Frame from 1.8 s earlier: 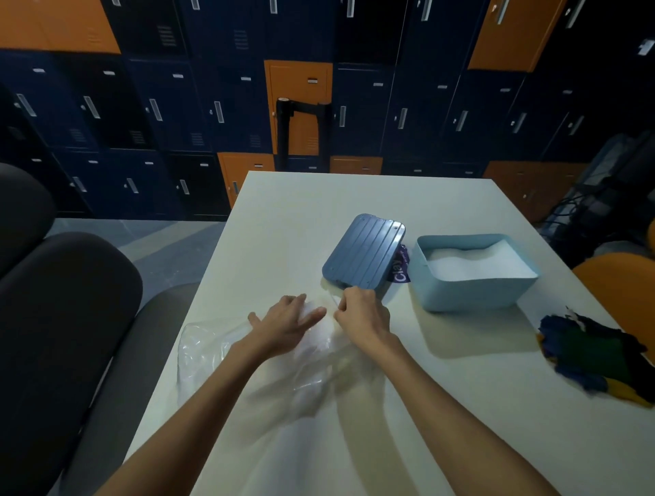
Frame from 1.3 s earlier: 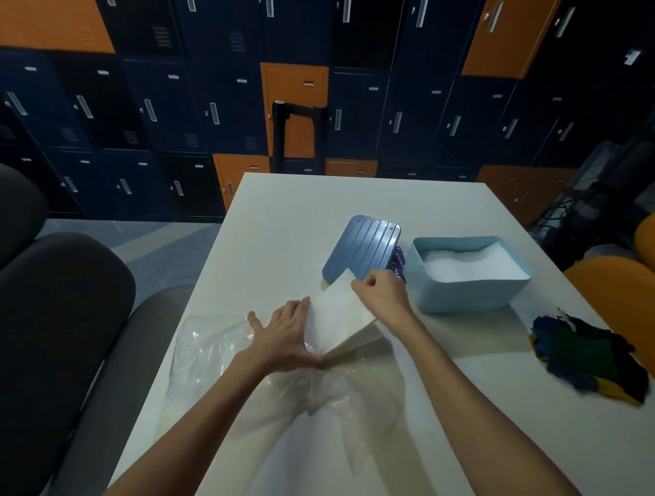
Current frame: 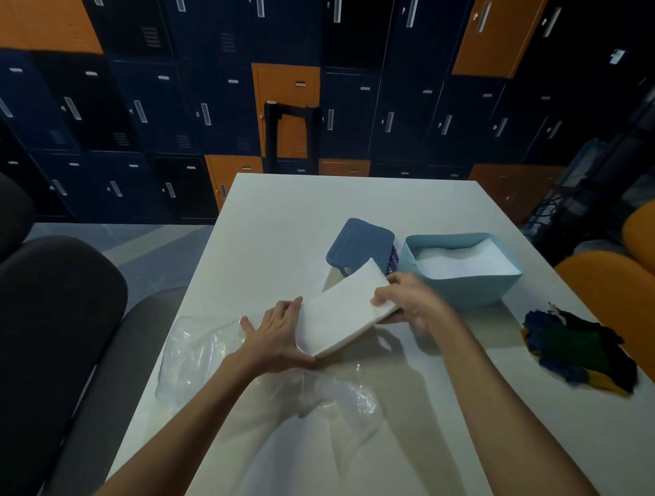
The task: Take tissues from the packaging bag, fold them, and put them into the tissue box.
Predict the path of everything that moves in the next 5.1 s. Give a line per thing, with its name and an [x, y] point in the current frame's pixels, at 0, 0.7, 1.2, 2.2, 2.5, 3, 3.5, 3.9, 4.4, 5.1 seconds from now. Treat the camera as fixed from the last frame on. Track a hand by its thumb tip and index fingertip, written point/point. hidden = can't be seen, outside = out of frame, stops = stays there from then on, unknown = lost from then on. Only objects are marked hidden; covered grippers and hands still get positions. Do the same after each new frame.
stack of white tissues: [343, 310] [398, 254] [426, 304] [443, 319] [445, 314] [445, 305] [462, 289] [461, 290] [539, 207] [509, 235]
clear plastic bag: [261, 380] [256, 348] stops
left hand: [329, 363]/[299, 295] [352, 267]/[335, 242] [384, 300]/[380, 282] [400, 324]/[389, 281] [393, 273]/[393, 279] [437, 293]/[438, 281] [440, 315]/[435, 277] [444, 314]/[436, 293] [480, 218]/[472, 207] [447, 246]/[428, 250]
right hand: [375, 302]/[374, 288] [441, 257]/[443, 233] [462, 330]/[469, 306] [468, 333]/[472, 311] [472, 319]/[483, 312] [486, 276]/[478, 257] [452, 312]/[458, 289] [450, 319]/[458, 297] [560, 203]/[551, 194] [523, 234]/[546, 246]

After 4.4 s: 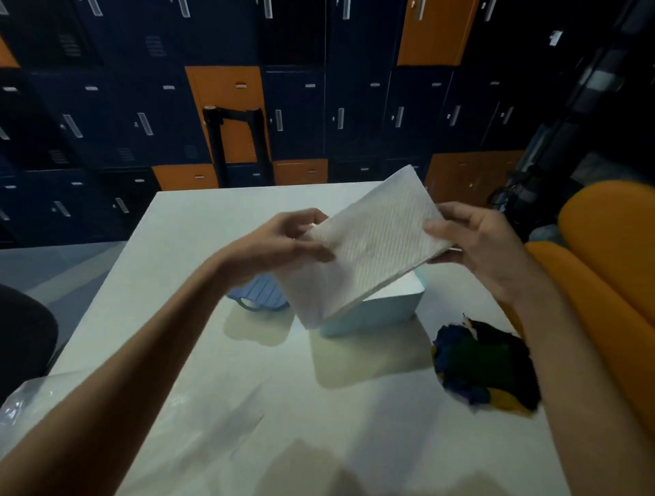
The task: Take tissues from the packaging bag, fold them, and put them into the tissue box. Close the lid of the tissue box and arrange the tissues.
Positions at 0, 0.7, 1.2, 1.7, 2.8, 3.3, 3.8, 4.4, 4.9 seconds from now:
stack of white tissues: [366, 246] [410, 255] [415, 268] [415, 271] [369, 271] stops
dark blue ribbed lid: [261, 291] [261, 291] [261, 291] [261, 291] [261, 291] [268, 269] [227, 239] [370, 229] [384, 257]
left hand: [339, 250]/[337, 235] [339, 269]/[325, 273] [331, 276]/[314, 253] [324, 266]/[325, 242] [287, 243]/[277, 234] [245, 285]/[242, 290] [177, 250]/[184, 254] [311, 186]/[324, 205] [358, 228]/[342, 244]
right hand: [424, 225]/[417, 215] [425, 246]/[444, 260] [419, 247]/[426, 259] [417, 245]/[407, 232] [370, 234]/[364, 231] [277, 272]/[266, 260] [274, 250]/[270, 230] [417, 206]/[409, 215] [418, 246]/[413, 255]

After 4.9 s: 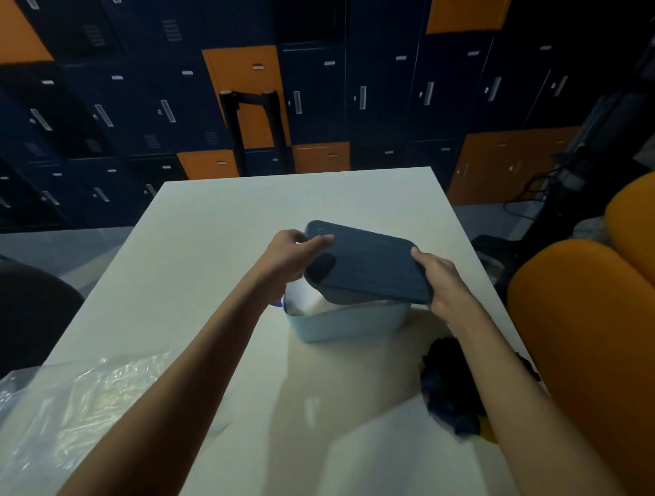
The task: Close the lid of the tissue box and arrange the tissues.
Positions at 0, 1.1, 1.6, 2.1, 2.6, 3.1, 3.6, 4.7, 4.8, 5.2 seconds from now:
dark blue ribbed lid: [366, 263] [343, 278] [344, 281] [347, 283] [338, 299] [327, 316] [315, 342] stops
light blue tissue box: [348, 312] [348, 312] [347, 318] [349, 319] [336, 274] [322, 280] [305, 301] [307, 309] [305, 310] [300, 308]
left hand: [334, 232]/[320, 247] [301, 262]/[282, 262] [299, 263]/[303, 275] [284, 260]/[292, 284] [263, 230]/[290, 260] [275, 277]/[263, 271] [262, 317]/[245, 313] [272, 275]/[275, 271] [269, 276]/[275, 274] [263, 277]/[275, 276]
right hand: [410, 250]/[404, 260] [391, 249]/[401, 257] [380, 254]/[391, 265] [393, 249]/[389, 267] [400, 218]/[378, 231] [373, 262]/[376, 246] [364, 301]/[366, 304] [327, 278]/[315, 279] [330, 281]/[308, 280] [323, 304]/[314, 291]

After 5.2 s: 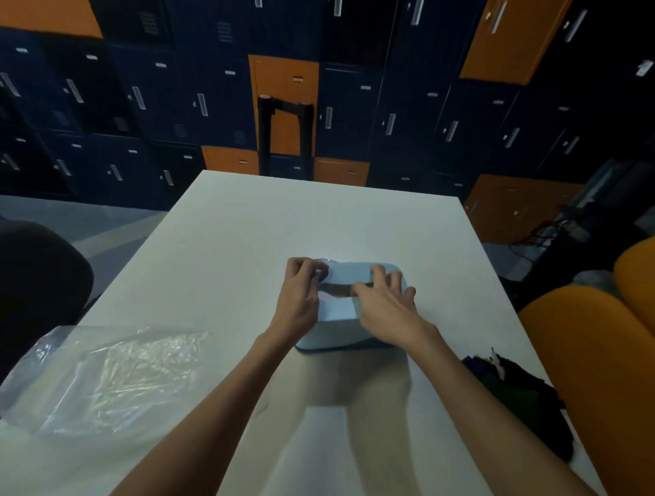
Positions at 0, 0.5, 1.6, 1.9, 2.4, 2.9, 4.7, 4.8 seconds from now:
light blue tissue box: [348, 307] [346, 308] [354, 308] [355, 312] [356, 317] [355, 315] [341, 324] [341, 325]
left hand: [314, 272]/[324, 273] [316, 270]/[323, 270] [334, 293]/[335, 287] [330, 286]/[329, 277] [351, 294]/[341, 280] [327, 301]/[368, 291] [329, 305]/[324, 307] [324, 306]/[319, 309]
right hand: [369, 306]/[358, 293] [368, 313]/[337, 287] [374, 287]/[374, 265] [377, 292]/[363, 261] [373, 299]/[363, 301] [374, 301]/[372, 299] [357, 311]/[364, 310] [353, 321]/[358, 303]

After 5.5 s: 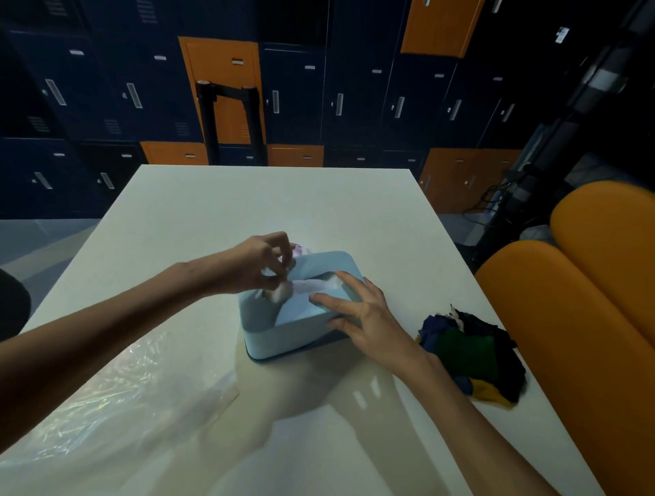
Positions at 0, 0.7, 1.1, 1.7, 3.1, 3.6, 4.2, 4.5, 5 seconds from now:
single white tissue: [295, 287] [318, 286] [310, 285] [292, 287] [308, 278] [322, 267] [292, 274] [292, 276] [306, 276]
left hand: [275, 285]/[279, 283] [311, 283]/[305, 284] [298, 261]/[298, 276] [281, 297]/[283, 282] [306, 251]/[302, 253] [314, 258]/[304, 234] [256, 265]/[256, 266] [270, 293]/[267, 278] [293, 290]/[292, 262]
right hand: [331, 317]/[311, 294] [328, 318]/[308, 290] [327, 315]/[310, 292] [306, 277]/[303, 276] [317, 277]/[326, 260] [329, 252]/[326, 248] [329, 273]/[328, 253] [315, 279]/[313, 254] [335, 271]/[326, 269]

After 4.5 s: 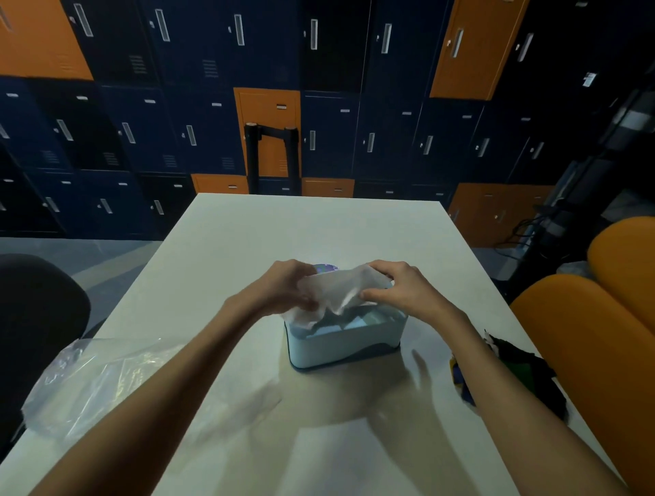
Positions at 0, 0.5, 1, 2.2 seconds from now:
left hand: [316, 305]/[314, 291] [335, 304]/[335, 278] [328, 297]/[328, 277] [335, 298]/[327, 274]
right hand: [358, 294]/[355, 272] [374, 288]/[366, 286] [358, 288]/[358, 292] [374, 284]/[381, 281]

